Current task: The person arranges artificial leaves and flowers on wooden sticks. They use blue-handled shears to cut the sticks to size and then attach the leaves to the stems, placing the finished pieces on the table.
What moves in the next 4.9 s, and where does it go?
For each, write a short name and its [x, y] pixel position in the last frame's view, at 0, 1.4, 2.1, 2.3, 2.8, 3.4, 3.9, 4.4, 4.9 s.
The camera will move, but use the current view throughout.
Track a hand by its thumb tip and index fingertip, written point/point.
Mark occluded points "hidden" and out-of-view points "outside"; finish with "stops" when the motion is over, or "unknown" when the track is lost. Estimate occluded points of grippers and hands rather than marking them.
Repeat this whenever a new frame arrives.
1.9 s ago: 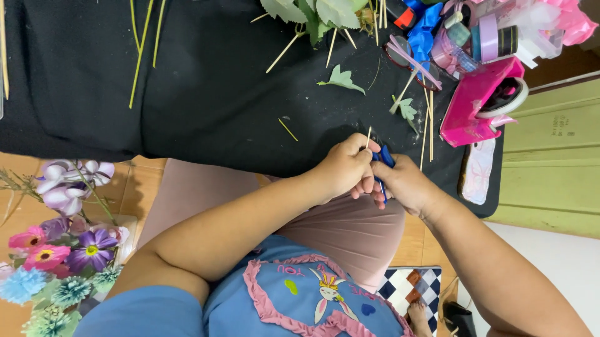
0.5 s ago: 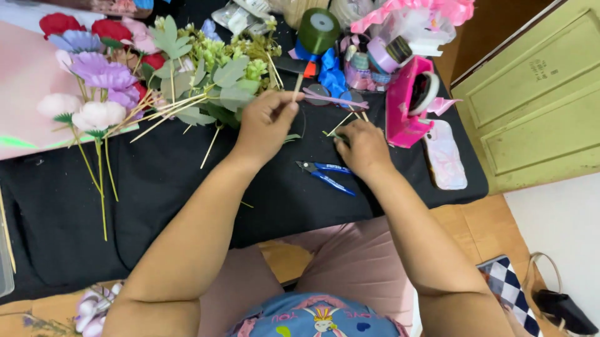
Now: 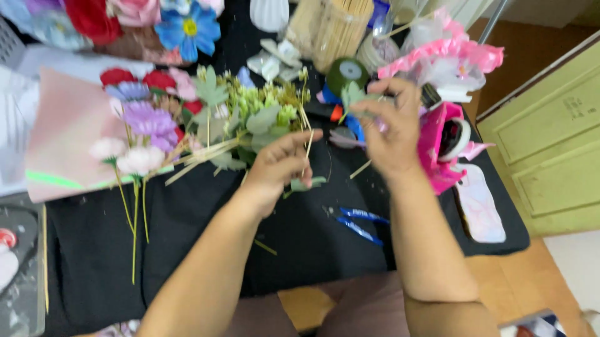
short wooden stick: [308, 150] [318, 156] [308, 148] [306, 148] [309, 153] [303, 160] [298, 166] [296, 168] [293, 162]
green artificial leaf: [352, 96] [339, 121] [336, 134] [333, 135] [330, 136] [329, 132] [327, 130] [327, 134] [310, 117]
left hand: [306, 162]/[319, 136] [313, 166]/[327, 151] [306, 149]/[312, 146] [304, 147]/[311, 147] [310, 153]/[312, 150] [308, 157]/[312, 155] [307, 158]/[315, 155] [310, 156]/[313, 158] [300, 144]/[306, 145]
right hand: [355, 112]/[351, 111] [340, 130]/[332, 134] [331, 132]/[329, 123] [327, 132]/[327, 124] [328, 134]/[327, 135] [324, 136]/[319, 142] [325, 139]/[317, 151] [324, 142]/[316, 154] [328, 141]/[342, 131]

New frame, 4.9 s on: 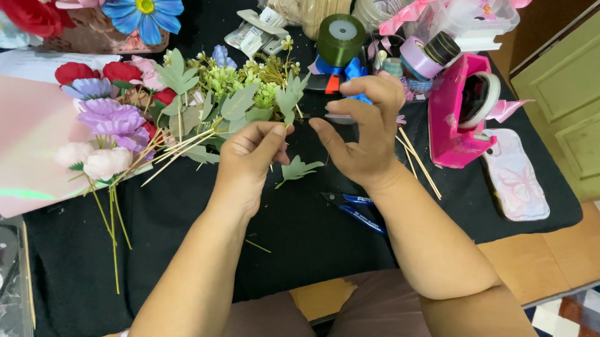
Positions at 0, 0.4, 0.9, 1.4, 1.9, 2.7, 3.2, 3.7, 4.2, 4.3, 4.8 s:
short wooden stick: [276, 152] [275, 150] [282, 144] [289, 137] [297, 131] [291, 125] [283, 133] [283, 132] [283, 132] [283, 131] [287, 127]
green artificial leaf: [291, 95] [275, 92] [275, 95] [278, 96] [280, 102] [246, 101] [246, 104] [243, 103] [242, 102] [241, 102] [241, 120]
left hand: [282, 130]/[290, 130] [275, 125]/[284, 121] [281, 125]/[286, 117] [284, 130]/[291, 124] [289, 132]/[295, 131] [268, 121]/[276, 120] [266, 121]/[274, 123] [269, 122]/[277, 124] [268, 122]/[276, 122] [268, 123]/[276, 122] [279, 129]/[278, 121]
right hand: [310, 123]/[326, 108] [282, 156]/[287, 133] [276, 145]/[285, 148] [290, 131]/[296, 118] [305, 122]/[297, 112] [296, 129]/[293, 113] [290, 136]/[289, 136] [291, 135]/[289, 137] [291, 134]/[289, 137] [292, 132]/[290, 136] [291, 131]/[292, 127]

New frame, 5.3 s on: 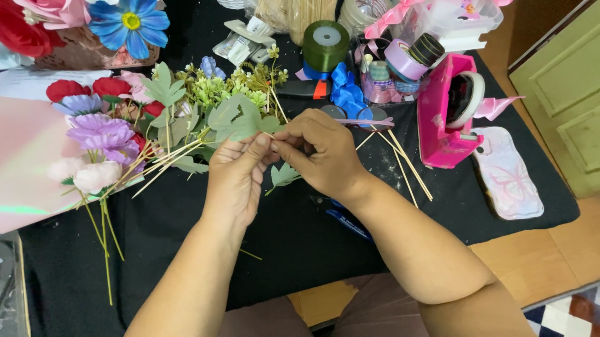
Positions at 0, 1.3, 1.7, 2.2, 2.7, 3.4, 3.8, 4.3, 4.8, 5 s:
short wooden stick: [270, 136] hidden hidden [285, 176] [281, 181] [285, 172] [274, 132] [287, 142] stops
green artificial leaf: [239, 120] [247, 133] [257, 132] [294, 132] [292, 139] [291, 122] [310, 99] [296, 102] [281, 104] [278, 103]
left hand: [264, 137]/[267, 131] [273, 138]/[276, 138] [276, 146]/[282, 148] [293, 151]/[296, 155] [293, 152]/[295, 152] [291, 158]/[293, 154] [257, 132]/[251, 131] [288, 146]/[287, 135] [285, 147]/[294, 136] [285, 148]/[292, 137]
right hand: [272, 139]/[273, 134] [268, 151]/[269, 138] [272, 148]/[272, 142] [281, 151]/[284, 154] [282, 155]/[285, 162] [289, 135]/[294, 143] [296, 117]/[297, 119] [293, 120]/[293, 123] [286, 125]/[288, 129] [286, 125]/[287, 131]

